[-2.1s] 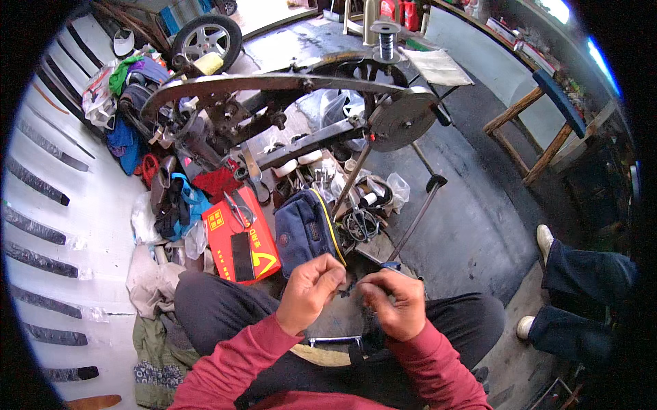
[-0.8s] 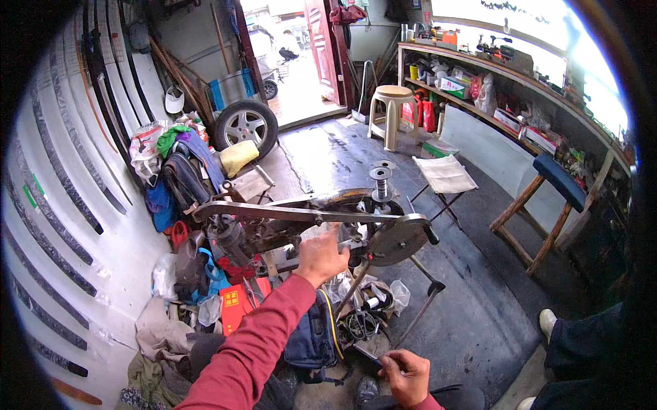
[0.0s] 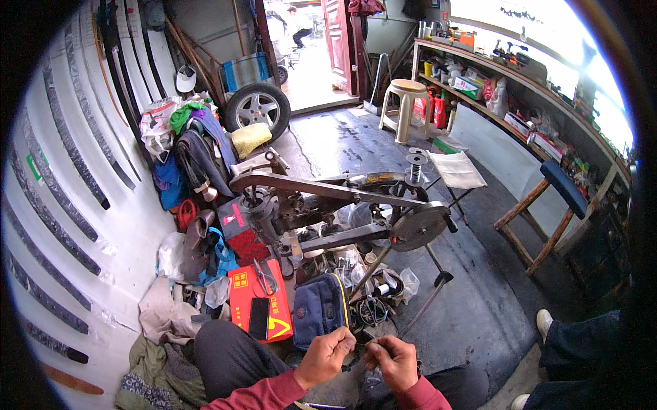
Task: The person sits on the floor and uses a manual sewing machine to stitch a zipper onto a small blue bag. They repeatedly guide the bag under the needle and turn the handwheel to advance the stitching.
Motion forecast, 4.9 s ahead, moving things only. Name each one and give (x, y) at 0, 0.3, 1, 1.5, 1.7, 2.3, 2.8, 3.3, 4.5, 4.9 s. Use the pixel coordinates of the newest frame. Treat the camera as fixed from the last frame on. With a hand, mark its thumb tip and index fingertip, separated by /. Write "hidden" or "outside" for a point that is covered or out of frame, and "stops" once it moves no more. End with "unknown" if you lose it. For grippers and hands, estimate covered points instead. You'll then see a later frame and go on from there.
small metal bobbin shuttle: hidden hidden hidden (328, 357) (337, 358) (346, 362) (329, 351) (328, 352) (334, 355) (338, 358)
left hand: (355, 342)/(351, 346) (341, 339)/(336, 344) (331, 347)/(328, 349) (323, 350)/(338, 343) (334, 360)/(349, 347) (342, 361)/(347, 362) (322, 348)/(336, 351) (319, 348)/(333, 351) (328, 354)/(338, 353) (331, 356)/(342, 356)
right hand: (371, 347)/(368, 347) (363, 344)/(361, 346) (355, 347)/(354, 350) (359, 356)/(354, 356) (348, 357)/(345, 356) (354, 356)/(352, 356) (352, 366)/(354, 360) (350, 362)/(352, 358) (344, 364)/(345, 360) (344, 364)/(345, 360)

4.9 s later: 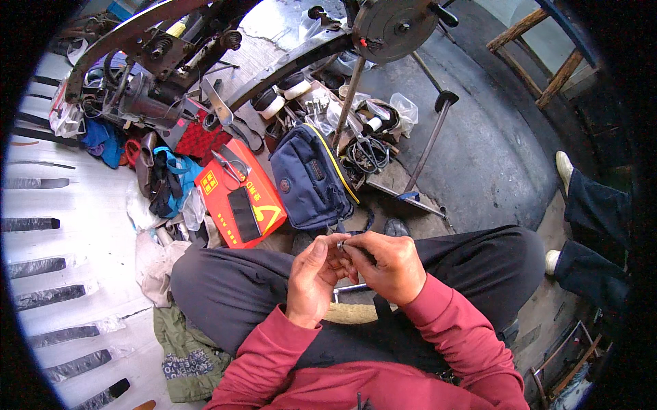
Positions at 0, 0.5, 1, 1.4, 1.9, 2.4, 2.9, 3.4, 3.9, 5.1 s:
small metal bobbin shuttle: (341, 245) (338, 251) (345, 254) (346, 253) (355, 248) stops
left hand: (330, 245)/(346, 238) (325, 243)/(332, 242) (328, 252)/(332, 257) (335, 258)/(336, 264) (348, 269)/(344, 271) (345, 277)/(347, 280) (350, 263)/(350, 265) (351, 258)/(353, 261) (335, 260)/(338, 264) (326, 259)/(328, 258)
right hand: (352, 252)/(351, 245) (350, 250)/(347, 246) (362, 243)/(350, 242) (363, 243)/(354, 239) (364, 237)/(362, 241) (364, 240)/(367, 244) (366, 241)/(366, 243) (364, 239)/(366, 240) (365, 245)/(366, 239) (361, 246)/(354, 233)

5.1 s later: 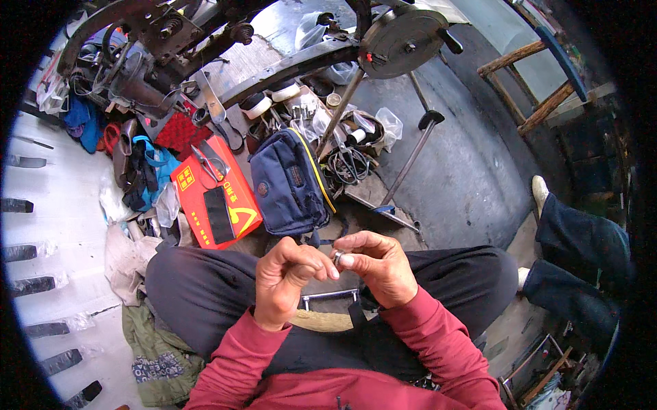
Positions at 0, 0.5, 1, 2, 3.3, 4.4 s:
small metal bobbin shuttle: (338, 260) (332, 264) (333, 253) (300, 262) (322, 272) (304, 258)
left hand: (313, 270)/(312, 269) (301, 240)/(306, 241) (324, 255)/(325, 259) (295, 269)/(295, 265) (313, 270)/(317, 279) (295, 256)/(301, 263)
right hand: (344, 258)/(337, 244) (338, 265)/(332, 253) (346, 258)/(340, 236) (321, 282)/(313, 266) (349, 262)/(340, 246) (325, 285)/(322, 282)

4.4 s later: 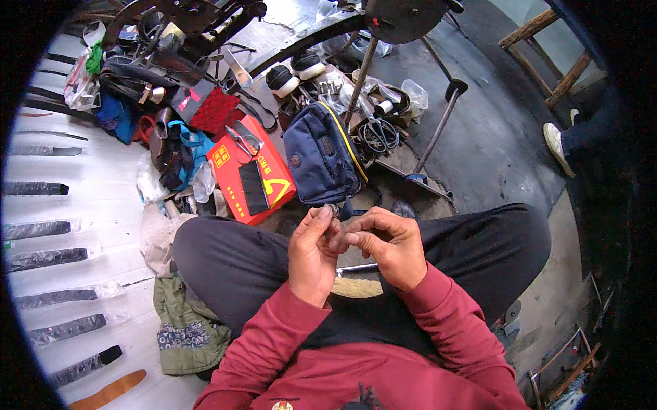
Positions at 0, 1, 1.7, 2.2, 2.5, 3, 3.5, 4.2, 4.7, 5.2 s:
small metal bobbin shuttle: (331, 210) (339, 211) (341, 211) (342, 212) (344, 213) (344, 213) (344, 215) (346, 219) hidden hidden
left hand: (321, 209)/(327, 216) (330, 211)/(336, 218) (332, 211)/(338, 217) (332, 210)/(340, 217) (334, 211)/(340, 219) (333, 210)/(342, 218) (333, 213)/(339, 218) (338, 217)/(341, 225) (340, 228)/(344, 233) (235, 214)/(242, 209)
right hand: (351, 237)/(347, 233) (355, 218)/(367, 208) (353, 221)/(367, 209) (351, 225)/(364, 210) (350, 226)/(363, 211) (351, 228)/(362, 211) (351, 229)/(361, 212) (355, 229)/(357, 225) (379, 197)/(358, 187) (362, 139)/(360, 104)

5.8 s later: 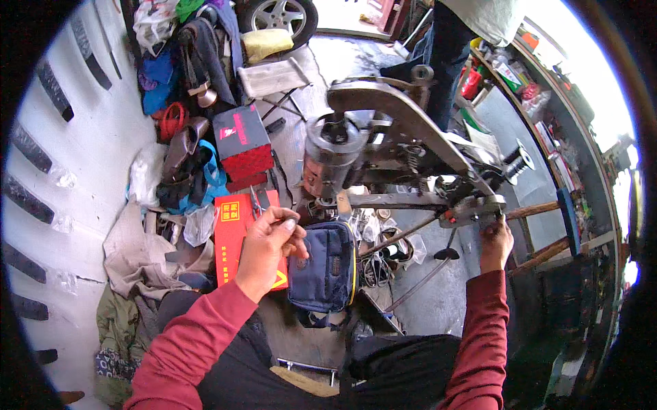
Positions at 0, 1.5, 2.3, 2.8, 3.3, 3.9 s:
left hand: (290, 221)/(295, 218) (328, 221)/(327, 223) (316, 217)/(315, 222) stops
right hand: (505, 214)/(498, 220) (355, 202)/(357, 203) (343, 211)/(346, 202) (338, 208)/(350, 206) (338, 209)/(355, 213) (339, 211)/(360, 216)

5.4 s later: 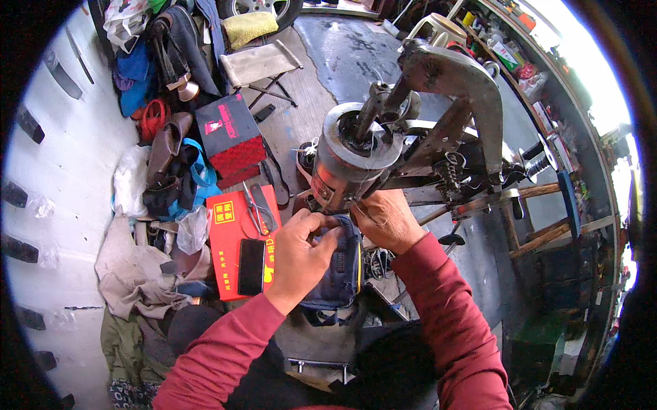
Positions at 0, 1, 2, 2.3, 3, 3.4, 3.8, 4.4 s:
left hand: (338, 230)/(335, 224) (337, 230)/(339, 221) (341, 229)/(337, 222) (340, 231)/(336, 228) (323, 221)/(323, 241) (309, 222)/(317, 224) (335, 256)/(319, 257) (295, 245)/(295, 249)
right hand: (351, 204)/(359, 208) (363, 187)/(353, 179) (374, 209)/(383, 181) (375, 212)/(388, 196) (374, 281)/(374, 274) (349, 279)/(348, 274) (337, 275)/(339, 286) (412, 264)/(405, 262)

